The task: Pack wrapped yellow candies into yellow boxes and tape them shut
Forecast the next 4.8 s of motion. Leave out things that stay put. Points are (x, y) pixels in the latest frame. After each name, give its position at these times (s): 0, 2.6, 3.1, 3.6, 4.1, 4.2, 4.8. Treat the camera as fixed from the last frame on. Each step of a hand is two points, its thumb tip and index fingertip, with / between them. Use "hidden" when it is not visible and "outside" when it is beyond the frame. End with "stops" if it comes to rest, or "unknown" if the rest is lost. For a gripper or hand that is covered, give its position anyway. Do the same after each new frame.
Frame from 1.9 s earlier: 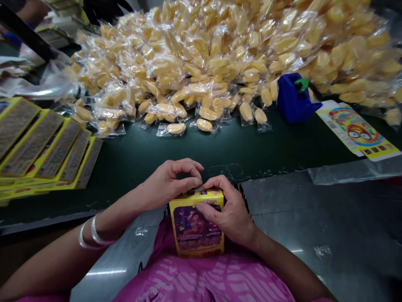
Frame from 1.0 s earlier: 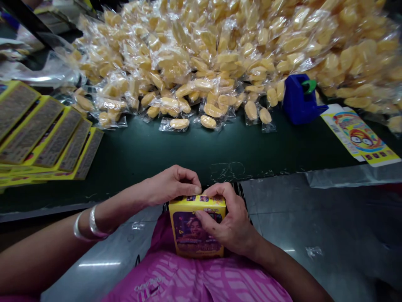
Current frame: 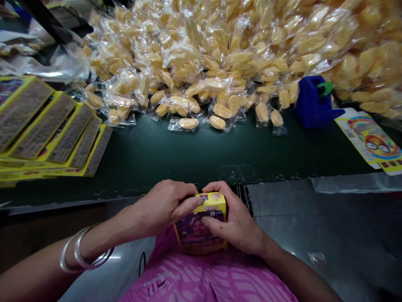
yellow printed candy box: (371, 140) outside (256, 153) (246, 163) (238, 155) (238, 156) (239, 162)
right hand: (204, 220)/(203, 194) outside (257, 173)/(266, 146) (263, 163)/(273, 164) (258, 170)/(256, 171) (250, 161)/(242, 162) (238, 164)/(224, 151)

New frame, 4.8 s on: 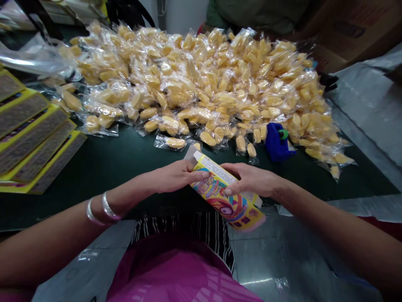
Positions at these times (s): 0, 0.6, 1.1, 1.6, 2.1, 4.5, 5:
yellow printed candy box: (225, 191) (204, 217) (199, 250) (203, 254) (208, 262) hidden (197, 205)
left hand: (214, 176)/(206, 186) (203, 191)/(192, 171) (188, 202)/(186, 195) (190, 198)/(183, 194) (208, 207)/(199, 204) unknown
right hand: (223, 192)/(210, 177) (218, 201)/(217, 177) (218, 218)/(218, 200) (225, 210)/(229, 202) (228, 217)/(234, 215) (299, 139)/(293, 142) (292, 146)/(288, 148)

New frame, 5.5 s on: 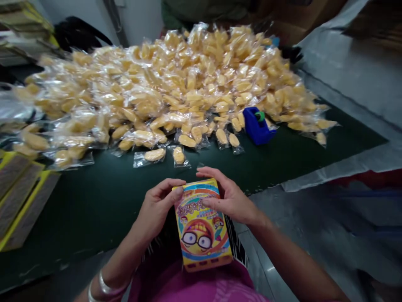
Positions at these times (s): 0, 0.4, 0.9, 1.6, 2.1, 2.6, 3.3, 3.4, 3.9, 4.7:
yellow printed candy box: (202, 224) (200, 245) (198, 230) (197, 253) (192, 270) (180, 218) (232, 172) (229, 171) (213, 187) (213, 189)
wrapped yellow candy: (179, 156) (179, 156) (179, 156) (179, 156) (179, 156) (179, 156) (191, 150) (185, 161) (184, 176) hidden
wrapped yellow candy: (155, 155) (155, 155) (155, 155) (155, 155) (155, 155) (155, 155) (155, 155) (155, 155) (165, 166) (181, 184)
strip of clear tape: (238, 151) (190, 180) (184, 193) hidden hidden hidden hidden hidden hidden hidden
left hand: (185, 185)/(185, 184) (193, 177)/(188, 180) (187, 186)/(187, 195) (190, 194)/(192, 207) (196, 227)/(187, 208) (184, 201)/(184, 181) (189, 155)/(194, 151) (182, 163)/(186, 166) (184, 179)/(188, 186) (176, 187)/(183, 183)
right hand: (200, 204)/(197, 172) (194, 221)/(187, 186) (200, 195)/(200, 186) (193, 218)/(198, 206) (192, 249)/(192, 228) (208, 206)/(207, 174) (235, 184)/(232, 160) (231, 201)/(228, 164) (225, 205)/(211, 182) (226, 206)/(211, 184)

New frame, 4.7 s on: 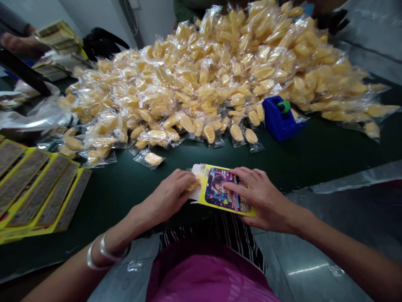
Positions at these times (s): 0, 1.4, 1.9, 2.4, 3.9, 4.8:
yellow printed candy box: (226, 190) (223, 190) (224, 188) (224, 187) (204, 236) (211, 283)
wrapped yellow candy: (153, 159) (187, 177) (192, 184) (193, 179) hidden hidden
left hand: (188, 187)/(195, 182) (174, 178)/(178, 176) (190, 191)/(195, 166) (183, 181)/(186, 165) (183, 222)/(180, 200) (194, 242)/(191, 248)
right hand: (240, 209)/(224, 186) (237, 208)/(219, 184) (237, 208)/(221, 183) (237, 207)/(220, 183) (214, 227)/(219, 194) (234, 244)/(232, 247)

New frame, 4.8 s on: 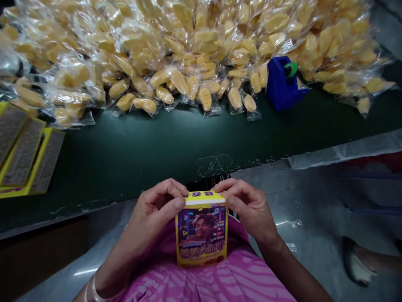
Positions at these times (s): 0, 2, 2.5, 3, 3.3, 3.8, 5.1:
yellow printed candy box: (201, 229) hidden hidden (201, 201) (198, 220) (200, 224) (187, 237)
strip of clear tape: hidden hidden (296, 95) (267, 110) (241, 123) (171, 157) hidden
right hand: (224, 198)/(222, 201) (305, 59)/(300, 80) (294, 90)/(289, 95) (243, 164)/(236, 138) (203, 211)/(190, 168) (202, 207)/(196, 163) (190, 224)/(182, 189)

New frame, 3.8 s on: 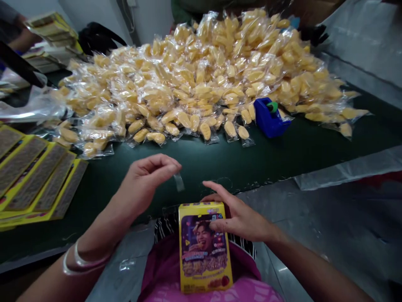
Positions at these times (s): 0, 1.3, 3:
yellow printed candy box: (204, 247) (192, 258) outside
left hand: (185, 170)/(181, 175) (198, 223)/(191, 207) outside
right hand: (206, 228)/(200, 185) (194, 245)/(187, 209) (189, 182)/(184, 177)

